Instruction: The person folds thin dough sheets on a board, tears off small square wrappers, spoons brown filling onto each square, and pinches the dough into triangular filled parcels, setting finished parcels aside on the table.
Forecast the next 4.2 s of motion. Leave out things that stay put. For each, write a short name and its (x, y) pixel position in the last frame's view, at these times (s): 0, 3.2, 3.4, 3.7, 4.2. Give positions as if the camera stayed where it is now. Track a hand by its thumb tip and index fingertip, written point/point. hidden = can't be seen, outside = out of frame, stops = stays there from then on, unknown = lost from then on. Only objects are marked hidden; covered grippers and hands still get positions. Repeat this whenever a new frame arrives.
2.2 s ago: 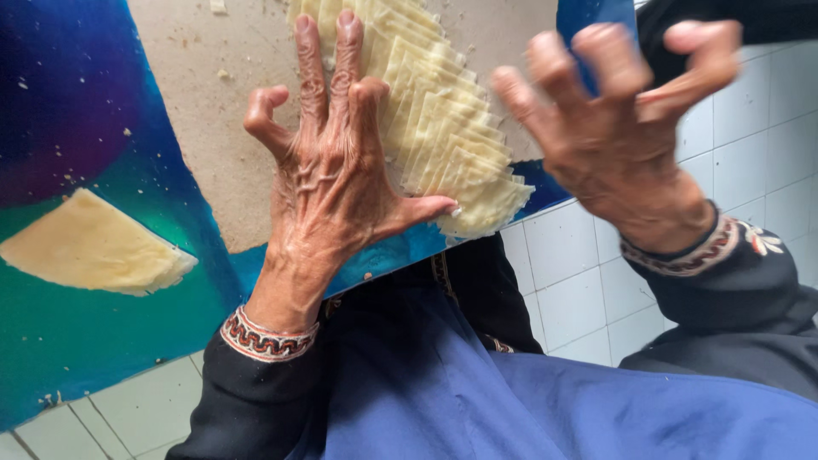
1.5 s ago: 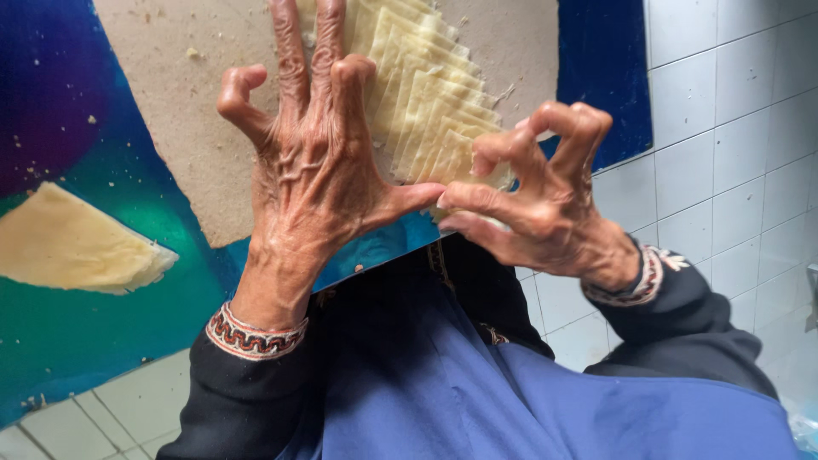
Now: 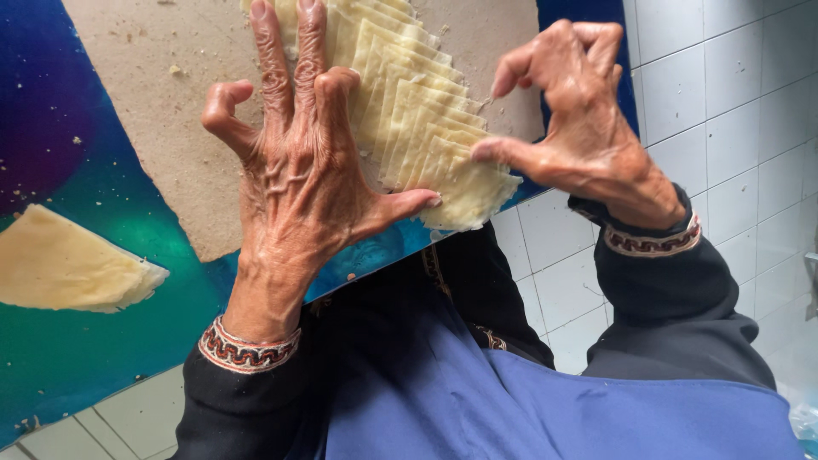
left hand: (431, 195)/(343, 93) (429, 205)/(346, 84) (429, 206)/(343, 84) (428, 207)/(340, 71) (428, 206)/(341, 79)
right hand: (475, 164)/(508, 97) outside outside (495, 22)/(411, 24) (504, 4)/outside

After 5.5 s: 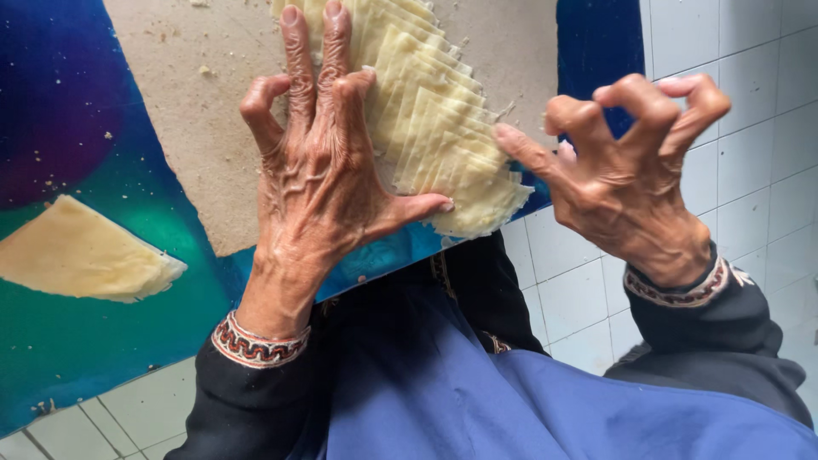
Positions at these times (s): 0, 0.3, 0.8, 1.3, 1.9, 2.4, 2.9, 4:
thin triangular dough wrapper: (484, 201) (484, 201) (484, 201) (484, 201) (484, 201) (484, 201) (476, 203) (269, 186)
left hand: (448, 204)/(359, 80) (446, 207)/(362, 79) (442, 203)/(361, 77) (446, 207)/(364, 81) (445, 211)/(362, 85) (444, 195)/(369, 79) (433, 206)/(382, 62) (215, 227)/(164, 184)
right hand: (566, 131)/(491, 127) (547, 189)/(490, 188) (473, 216)/(505, 163) (520, 204)/(547, 146) (485, 200)/(488, 194) (504, 252)/(524, 236) (502, 213)/(510, 205) (305, 208)/(303, 202)

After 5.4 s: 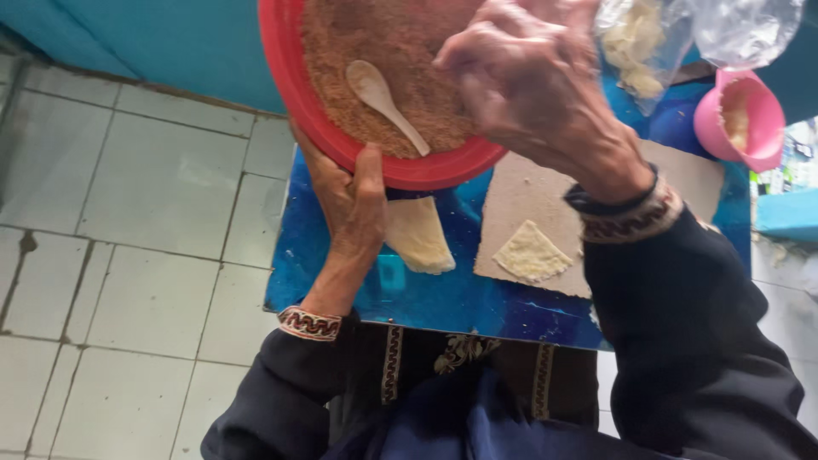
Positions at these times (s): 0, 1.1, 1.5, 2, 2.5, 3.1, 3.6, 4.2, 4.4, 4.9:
small white plastic spoon: (383, 103) (422, 106) (454, 93) (593, 218) (559, 251) (550, 255) (555, 254) (573, 241) (573, 152) hidden
left hand: (370, 150)/(303, 91) (374, 148)/(301, 101) (372, 128)/(295, 97) (434, 216)/(398, 181) (506, 278)/(505, 257) (507, 280)/(507, 253) (506, 276)/(513, 253) (500, 275)/(493, 241) (501, 269)/(494, 244) (499, 263)/(494, 256)
right hand: (470, 78)/(461, 78) (448, 93)/(443, 92) (495, 79)/(481, 83) (612, 225)/(606, 208) (582, 258)/(587, 247) (579, 265)/(582, 255) (584, 269)/(588, 258) (601, 250)/(604, 241) (585, 175)/(578, 164) (571, 253)/(577, 247)

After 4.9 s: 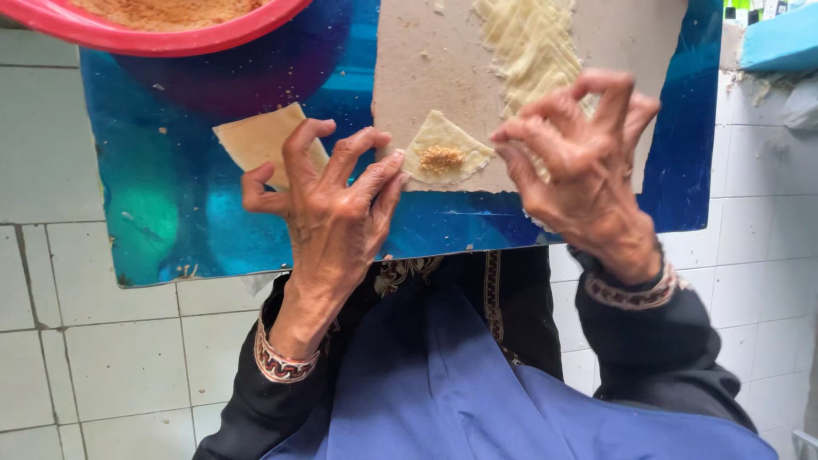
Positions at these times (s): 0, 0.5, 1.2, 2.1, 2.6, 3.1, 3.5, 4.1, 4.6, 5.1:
thin triangular dough wrapper: (444, 151) (442, 153) (434, 151) (445, 149) (443, 143) (442, 139) (440, 140) (437, 131) stops
left hand: (403, 173)/(394, 166) (403, 160)/(398, 159) (400, 168)/(390, 160) (426, 165)/(427, 151) (432, 180)/(436, 160) (422, 185)/(426, 163) (428, 166)/(428, 162) (423, 147)/(431, 134) (419, 151)/(431, 136) (427, 143)/(428, 138)
right hand: (489, 143)/(492, 135) (480, 171)/(487, 160) (455, 176)/(468, 153) (458, 172)/(455, 158) (461, 170)/(452, 153) (456, 176)/(452, 152) (453, 183)/(450, 154) (447, 150)/(450, 136) (451, 160)/(450, 137) (445, 142)/(452, 131)

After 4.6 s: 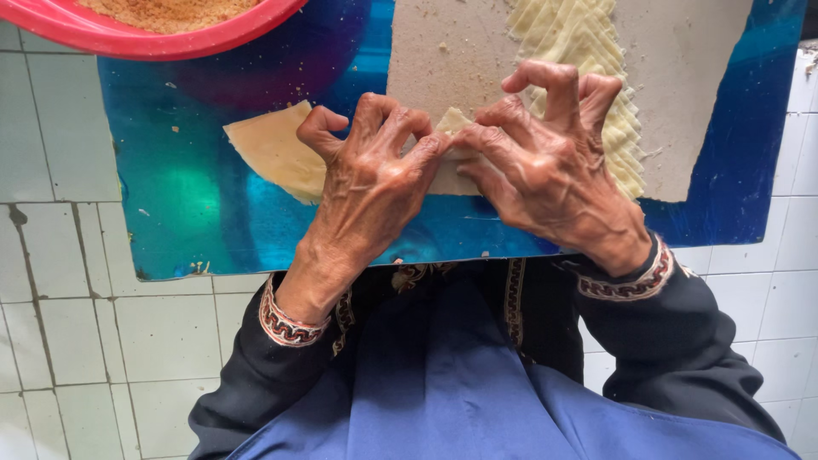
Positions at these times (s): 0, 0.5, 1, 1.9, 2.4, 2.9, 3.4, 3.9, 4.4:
thin triangular dough wrapper: (452, 130) (451, 127) (453, 124) (455, 119) (457, 109) (462, 88) (312, 67) (300, 56) (300, 56)
left hand: (435, 151)/(447, 136) (443, 143)/(444, 138) (444, 154)/(440, 130) (425, 141)/(435, 121) (407, 141)/(430, 109) (431, 136)/(427, 88) (295, 107)/(298, 68) (534, 244)/(563, 222) (527, 241)/(561, 219)
right hand: (468, 162)/(467, 137) (464, 141)/(471, 129) (470, 147)/(472, 132) (475, 137)/(471, 121) (486, 125)/(469, 100) (551, 129)/(525, 52) (590, 248)/(606, 230) (594, 228)/(605, 222) (625, 208)/(631, 211)

